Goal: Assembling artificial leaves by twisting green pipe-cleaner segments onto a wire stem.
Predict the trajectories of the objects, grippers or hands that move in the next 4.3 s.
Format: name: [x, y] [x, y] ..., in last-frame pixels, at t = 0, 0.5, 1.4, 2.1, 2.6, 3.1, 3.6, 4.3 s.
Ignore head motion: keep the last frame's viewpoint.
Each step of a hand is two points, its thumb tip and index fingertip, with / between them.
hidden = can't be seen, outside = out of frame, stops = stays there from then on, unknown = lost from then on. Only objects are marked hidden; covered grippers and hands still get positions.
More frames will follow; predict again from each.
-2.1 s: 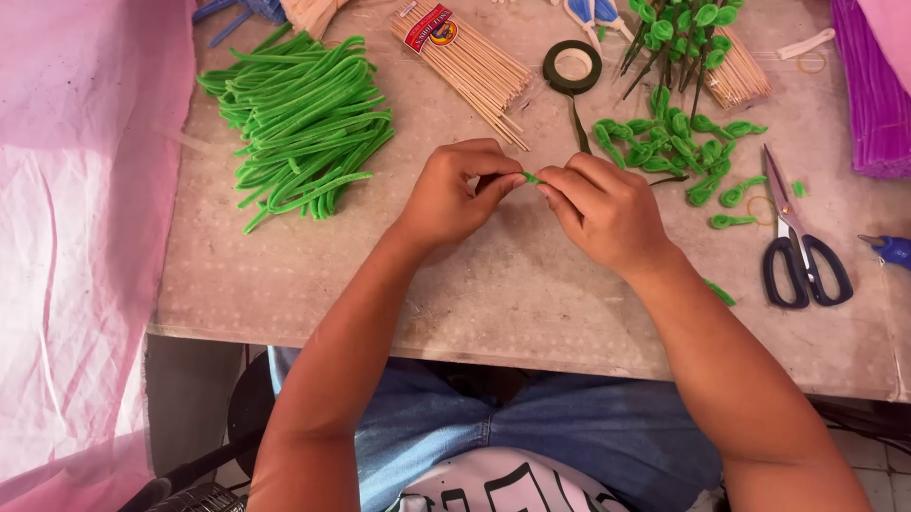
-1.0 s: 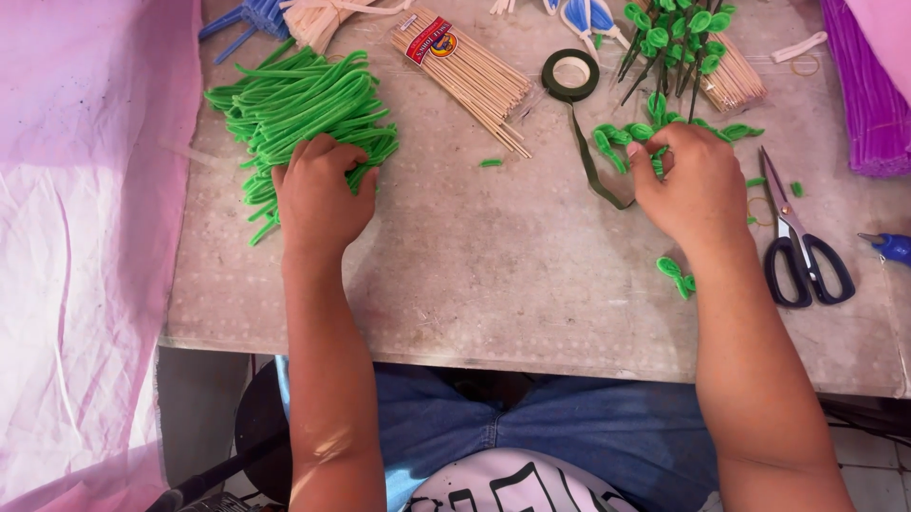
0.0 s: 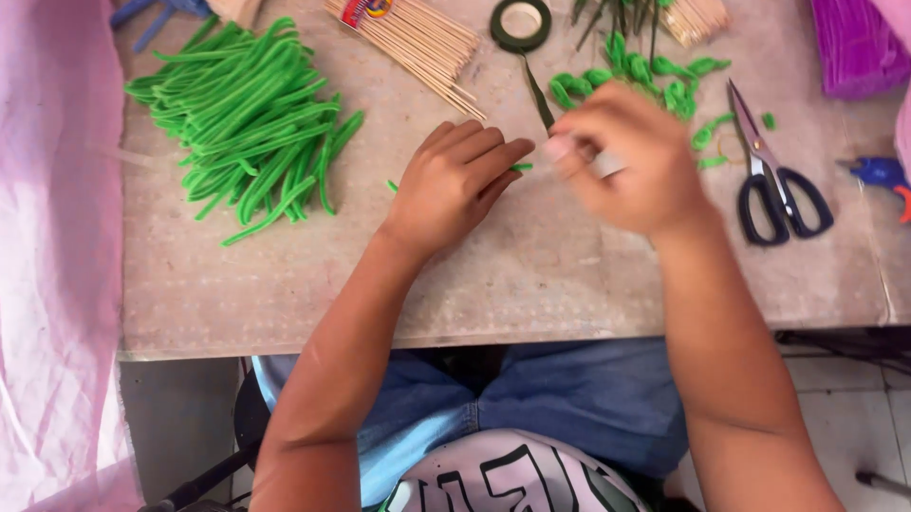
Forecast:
green pipe-cleaner segment: [463, 174] [495, 174] [477, 174] [468, 178] [466, 178] [468, 178] [441, 188] [483, 213]
left hand: [518, 166]/[523, 147] [553, 171]/[543, 170] [526, 171]/[522, 173] [517, 177]/[515, 179] [515, 178]/[512, 178] [519, 180]/[516, 179] [449, 120]/[454, 131] [525, 160]/[535, 165]
right hand: [560, 135]/[563, 132] outside [653, 397]/[671, 388] [668, 375]/[697, 366] [667, 370]/[681, 362] [671, 382]/[671, 378] [699, 380]/[691, 393] [531, 153]/[528, 151]

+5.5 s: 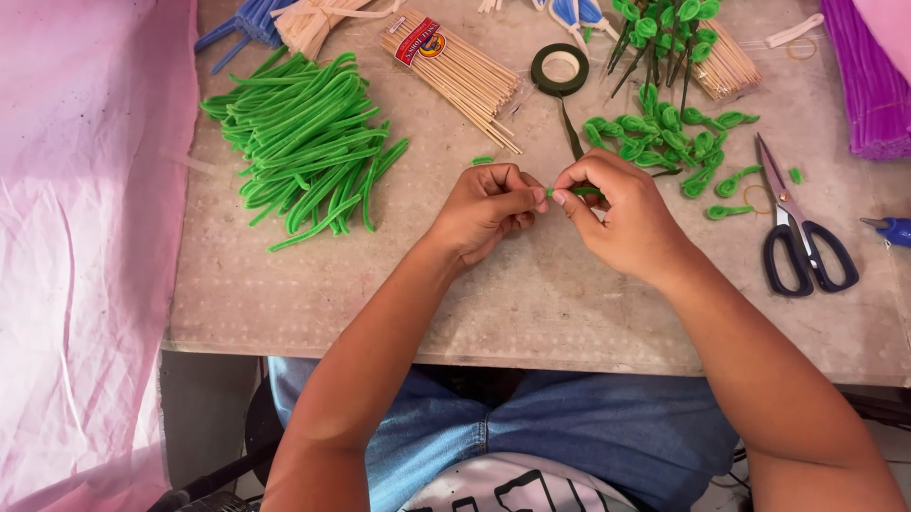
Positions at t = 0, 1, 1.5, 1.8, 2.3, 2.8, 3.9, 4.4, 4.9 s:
green pipe-cleaner segment: [569, 192] [565, 189] [572, 155] [569, 160] [556, 168] [569, 153] [549, 168] [576, 165] [592, 157]
left hand: [543, 196]/[528, 202] [547, 193]/[558, 195] [534, 179]/[547, 176] [539, 187]/[553, 184] [537, 192]/[554, 191] [565, 177]/[558, 156] [553, 189]/[557, 182] [554, 193]/[560, 191] [550, 160]/[553, 156]
right hand: [560, 188]/[561, 186] [568, 174]/[562, 177] [558, 196]/[564, 180] [557, 186]/[564, 177] [559, 193]/[555, 189] [566, 167]/[568, 158] [558, 176]/[560, 179] [561, 181]/[565, 178] [562, 167]/[566, 158]

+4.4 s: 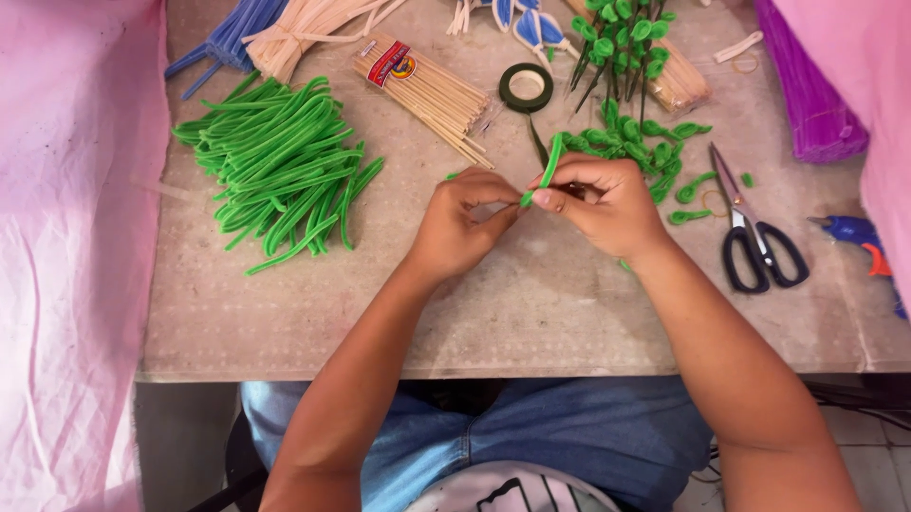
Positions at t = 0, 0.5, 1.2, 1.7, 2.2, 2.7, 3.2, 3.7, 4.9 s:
green pipe-cleaner segment: [544, 179] [558, 171] [545, 179] [530, 166] [533, 173] [533, 182] [532, 196] [531, 212] [525, 198]
left hand: [525, 206]/[530, 204] [519, 174]/[522, 171] [515, 181]/[519, 179] [526, 161]/[529, 159] [538, 191]/[534, 197] [539, 198]/[541, 201] [537, 210]/[544, 213] [536, 221]/[544, 225] [515, 201]/[523, 201]
right hand: [531, 194]/[535, 192] [531, 181]/[534, 173] [531, 194]/[533, 183] [536, 175]/[539, 173] [535, 176]/[543, 173] [536, 179]/[537, 177] [528, 185]/[525, 179] [540, 202]/[531, 198] [530, 193]/[542, 212]

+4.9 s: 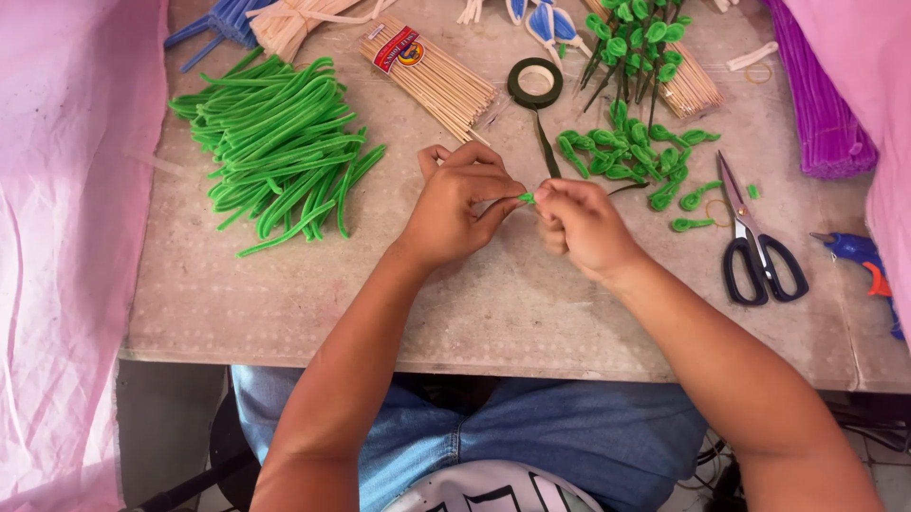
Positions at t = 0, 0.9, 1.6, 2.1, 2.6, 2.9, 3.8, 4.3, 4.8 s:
green pipe-cleaner segment: [528, 198] [529, 187] [660, 143] hidden hidden hidden hidden hidden hidden
green pipe-cleaner segment: hidden hidden hidden hidden [353, 139] [461, 180] [538, 188] [536, 189] [545, 206]
left hand: [517, 200]/[526, 201] [491, 186]/[492, 187] [352, 164]/[339, 140] [336, 143]/[345, 141] [367, 139]/[372, 130] [491, 173]/[498, 171] [529, 190]/[541, 189] [528, 198]/[531, 188] [524, 207]/[519, 205]
right hand: [533, 193]/[544, 214] [550, 193]/[549, 207] [642, 141]/[653, 150] [581, 186]/[672, 79] [622, 145]/[622, 132] [537, 196]/[541, 165] [556, 179]/[554, 180] [550, 183]/[549, 183] [539, 198]/[536, 199]

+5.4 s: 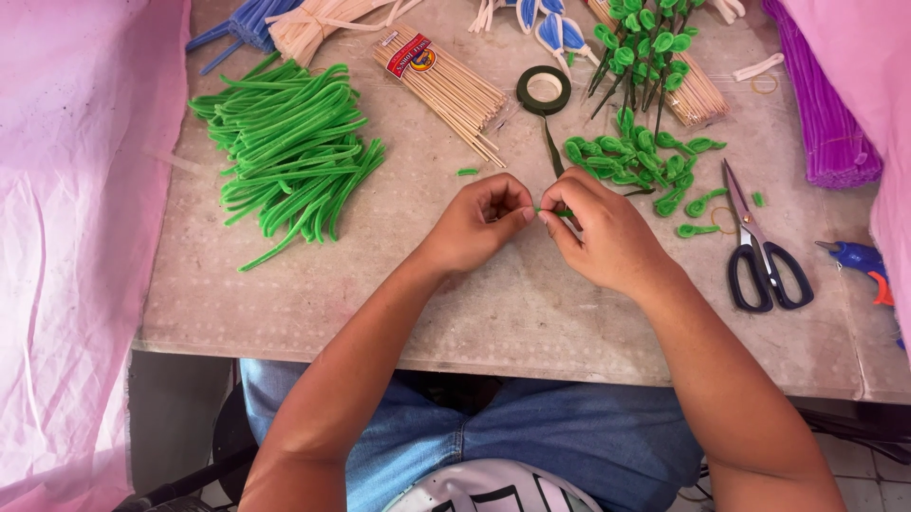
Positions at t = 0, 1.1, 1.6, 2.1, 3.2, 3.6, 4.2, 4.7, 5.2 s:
green pipe-cleaner segment: [552, 212] [554, 209] [553, 207] [537, 215] [547, 228] [559, 183] [559, 181] [540, 218] [563, 177]
left hand: [532, 213]/[531, 210] [530, 203]/[536, 202] [531, 210]/[535, 206] [522, 212]/[530, 214] [531, 198]/[529, 200] [530, 199]/[532, 202] [533, 195]/[536, 208] [525, 224]/[526, 230] [541, 198]/[543, 208]
right hand: [545, 213]/[549, 209] [545, 206]/[546, 206] [544, 207]/[542, 206] [545, 201]/[541, 203] [533, 203]/[533, 194] [543, 198]/[539, 207] [546, 182]/[546, 182] [533, 211]/[529, 215] [550, 185]/[549, 184]

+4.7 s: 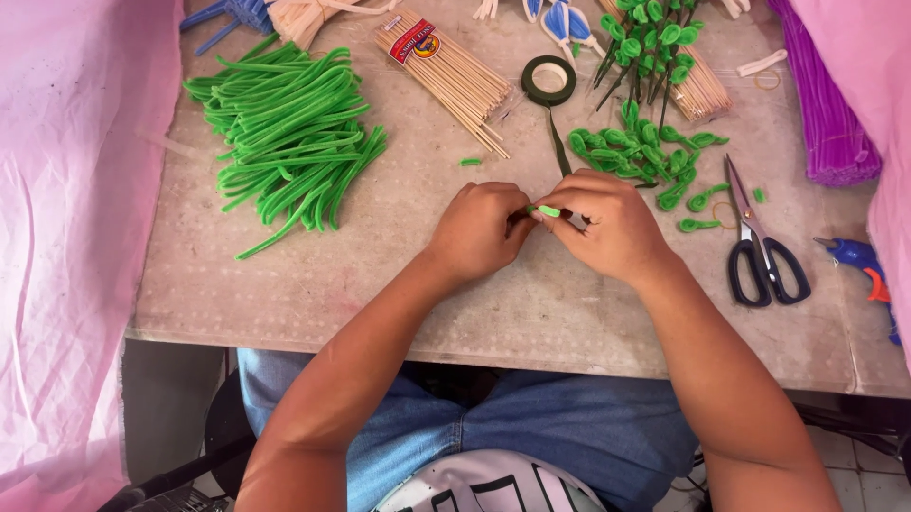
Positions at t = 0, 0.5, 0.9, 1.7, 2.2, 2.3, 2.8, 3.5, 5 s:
green pipe-cleaner segment: [544, 210] [569, 170] [548, 210] [550, 177] [550, 178] [550, 178] [535, 202] [539, 191] [537, 214]
left hand: [529, 217]/[529, 223] [547, 190]/[548, 200] [523, 222]/[522, 226] [524, 167]/[528, 169] [535, 172]/[533, 180] [536, 173]/[533, 182] [525, 207]/[522, 208] [543, 203]/[547, 210] [523, 212]/[530, 208]
right hand: [537, 203]/[533, 207] [555, 178]/[554, 176] [534, 216]/[533, 212] [544, 182]/[545, 175] [548, 180]/[552, 176] [549, 179]/[552, 177] [540, 206]/[540, 208] [541, 186]/[538, 185] [544, 215]/[549, 229]

